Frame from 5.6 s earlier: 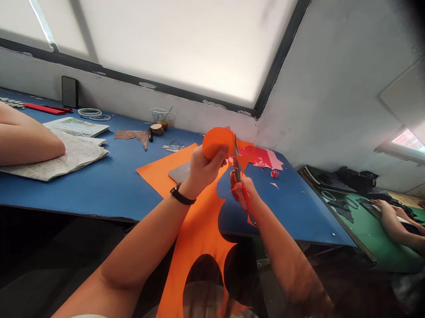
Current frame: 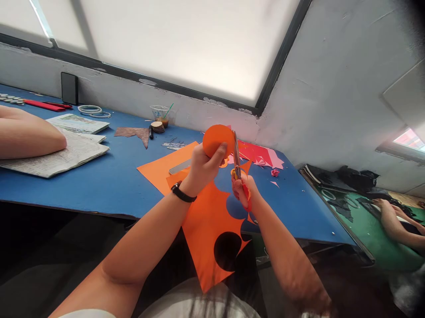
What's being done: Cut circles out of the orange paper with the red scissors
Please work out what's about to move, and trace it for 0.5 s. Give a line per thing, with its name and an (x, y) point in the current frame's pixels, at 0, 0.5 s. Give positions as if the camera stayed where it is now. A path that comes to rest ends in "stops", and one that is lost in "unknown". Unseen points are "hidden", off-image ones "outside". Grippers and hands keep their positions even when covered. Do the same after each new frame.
orange paper sheet with round holes: (214, 223) (202, 232)

